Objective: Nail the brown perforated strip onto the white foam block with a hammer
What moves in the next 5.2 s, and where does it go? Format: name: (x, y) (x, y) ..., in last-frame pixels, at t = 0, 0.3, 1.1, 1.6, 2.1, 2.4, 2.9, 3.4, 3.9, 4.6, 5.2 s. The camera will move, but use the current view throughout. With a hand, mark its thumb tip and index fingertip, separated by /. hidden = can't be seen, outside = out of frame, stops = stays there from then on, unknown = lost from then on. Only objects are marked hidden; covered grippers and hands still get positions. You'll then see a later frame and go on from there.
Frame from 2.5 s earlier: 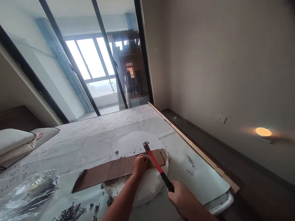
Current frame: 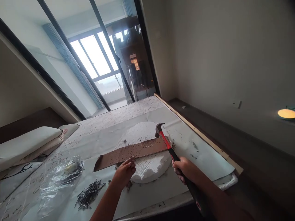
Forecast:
red and black claw hammer: (171, 152) (173, 150) (169, 151) (168, 152) (166, 156) (167, 157) (170, 154) (168, 154) (167, 158) (165, 159) (170, 152)
metal nail: (134, 158) (149, 143) (152, 142) (153, 142) (154, 144) (154, 145) (154, 146) (153, 146) hidden hidden hidden
metal nail: hidden hidden hidden hidden hidden hidden hidden hidden hidden (110, 194) (143, 148)
left hand: (132, 162)/(134, 158) (150, 143)/(150, 145) (153, 141)/(154, 143) (153, 143)/(155, 144) (153, 144)/(155, 146) (154, 144)/(155, 146) (154, 145)/(155, 146) (152, 146)/(154, 145) (125, 165)/(125, 164) (110, 202)/(112, 198) (143, 150)/(144, 150)
right hand: (173, 166)/(175, 167) (173, 163)/(174, 162) (172, 166)/(173, 167) (173, 168)/(173, 168) (173, 172)/(174, 172) (173, 172)/(174, 171) (175, 171)/(175, 169) (175, 172)/(174, 172) (172, 174)/(173, 175) (166, 171)/(168, 171) (171, 164)/(172, 164)

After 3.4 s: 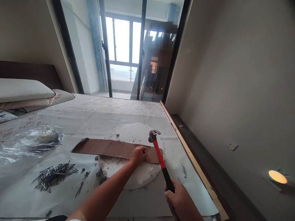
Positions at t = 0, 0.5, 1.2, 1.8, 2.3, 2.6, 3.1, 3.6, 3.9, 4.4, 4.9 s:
red and black claw hammer: (164, 169) (161, 173) (159, 173) (168, 169) (172, 167) (170, 166) (168, 168) (163, 171) (162, 171) (166, 172) (161, 174)
metal nail: hidden hidden (79, 183) (137, 150) (150, 146) (150, 146) (150, 147) (149, 150) (148, 151) stops
left hand: (145, 152)/(147, 151) (113, 161)/(113, 159) (76, 192)/(80, 188) (137, 152)/(137, 153) (152, 146)/(149, 150) (151, 146)/(149, 149) (151, 148)/(151, 152) (150, 150)/(150, 153) (149, 150)/(150, 154) (150, 151)/(150, 155) (149, 152)/(149, 157)
right hand: (165, 192)/(165, 192) (161, 193)/(161, 194) (157, 187)/(157, 187) (165, 182)/(167, 182) (169, 182)/(171, 182) (167, 182)/(168, 182) (167, 188)/(166, 188) (165, 192)/(164, 192) (165, 194)/(164, 193) (165, 198)/(164, 196) (164, 197)/(164, 197)

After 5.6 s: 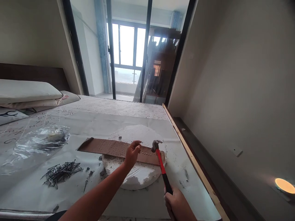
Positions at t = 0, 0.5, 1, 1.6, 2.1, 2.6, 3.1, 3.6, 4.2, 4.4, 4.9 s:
red and black claw hammer: (164, 175) (161, 177) (167, 172) (175, 169) (177, 167) (174, 168) (171, 170) (168, 175) (166, 176) (164, 175) (166, 173)
metal nail: hidden (83, 190) (90, 175) (151, 146) (154, 148) (154, 149) (153, 152) (152, 154) (153, 154) (151, 152) (153, 150)
left hand: (138, 147)/(140, 145) (79, 190)/(82, 190) (88, 179)/(90, 175) (151, 147)/(151, 149) (154, 148)/(155, 148) (154, 150)/(154, 153) (154, 151)/(153, 156) (153, 152)/(153, 156) stops
right hand: (164, 193)/(163, 192) (159, 194)/(159, 193) (164, 186)/(164, 186) (173, 184)/(172, 184) (174, 183)/(175, 183) unknown

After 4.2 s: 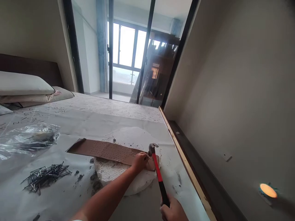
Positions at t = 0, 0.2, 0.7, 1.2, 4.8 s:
red and black claw hammer: (161, 182) (160, 181) (161, 178) (166, 179) (164, 194)
left hand: (149, 156)/(148, 161) (149, 156)/(148, 161) (149, 157)/(148, 162) (148, 158)/(148, 162) (129, 181)/(140, 176)

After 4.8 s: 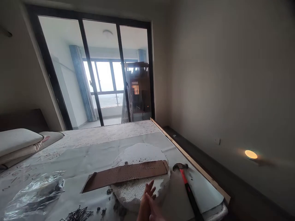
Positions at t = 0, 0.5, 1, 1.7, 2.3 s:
left hand: (155, 187)/(161, 182) (158, 201)/(164, 200) (148, 195)/(150, 190) (143, 196)/(146, 180) (143, 197)/(146, 181)

